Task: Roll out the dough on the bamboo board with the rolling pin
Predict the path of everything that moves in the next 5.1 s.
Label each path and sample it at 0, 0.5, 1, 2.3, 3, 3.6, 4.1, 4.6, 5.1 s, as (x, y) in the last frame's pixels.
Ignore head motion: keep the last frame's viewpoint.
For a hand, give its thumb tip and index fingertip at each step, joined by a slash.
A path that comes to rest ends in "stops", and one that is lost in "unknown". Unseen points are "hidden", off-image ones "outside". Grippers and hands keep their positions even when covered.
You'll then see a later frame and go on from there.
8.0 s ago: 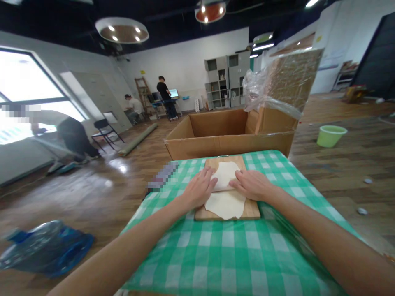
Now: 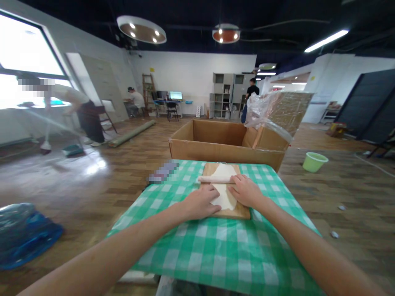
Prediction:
wooden rolling pin: (218, 180) (222, 171) (226, 170) (221, 173) (225, 183) (221, 169) (223, 167) (223, 174) (219, 185)
sheet of pale dough: (223, 187) (222, 187) (223, 190) (223, 201) (223, 196) (222, 206) (223, 206) (222, 197) (221, 195)
left hand: (219, 209)/(217, 203) (216, 209)/(213, 210) (216, 211)/(212, 214) (216, 163)/(217, 160) (223, 191)/(217, 177) (219, 157)/(218, 156) (218, 154)/(215, 156) (222, 170)/(219, 169) (215, 196)/(211, 183)
right hand: (230, 187)/(231, 180) (234, 177)/(235, 179) (236, 178)/(238, 181) (225, 164)/(227, 164) (229, 199)/(235, 180) (226, 162)/(229, 162) (229, 160)/(232, 162) (227, 172)/(232, 166) (224, 196)/(229, 182)

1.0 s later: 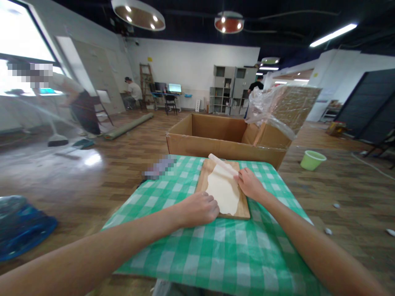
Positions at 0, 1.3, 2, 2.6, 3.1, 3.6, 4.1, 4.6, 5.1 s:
wooden rolling pin: (226, 167) (221, 169) (224, 180) (221, 165) (223, 163) (223, 170) (218, 183) (215, 172) (216, 164)
sheet of pale dough: (223, 188) (222, 198) (223, 194) (220, 203) (221, 203) (221, 195) (220, 193) (219, 196) (220, 202)
left hand: (214, 210)/(210, 212) (215, 159)/(217, 156) (222, 189)/(216, 173) (219, 153)/(218, 152) (218, 150)/(214, 152) (222, 167)/(219, 166) (214, 194)/(210, 180) (212, 167)/(206, 160) (214, 157)/(212, 158)
right hand: (236, 175)/(238, 179) (225, 161)/(227, 161) (229, 197)/(235, 177) (226, 159)/(229, 159) (229, 156)/(232, 158) (227, 169)/(232, 163) (224, 195)/(229, 179) (218, 167)/(218, 164) (215, 155)/(215, 155)

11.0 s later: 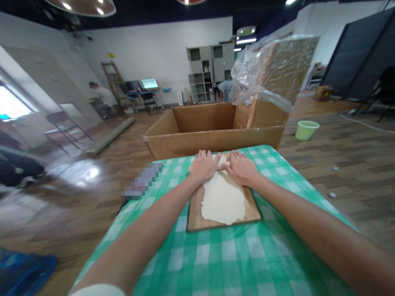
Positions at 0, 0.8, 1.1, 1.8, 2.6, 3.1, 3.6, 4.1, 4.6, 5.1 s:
wooden rolling pin: (222, 166) (219, 168) (216, 161) (217, 154) (216, 168) (215, 158) (214, 154) (215, 160) (217, 174) (211, 168)
right hand: (223, 165)/(231, 153) (220, 170)/(226, 158) (217, 153)/(218, 152) (215, 144)/(218, 146) (219, 177)/(225, 160) (213, 149)/(218, 151) unknown

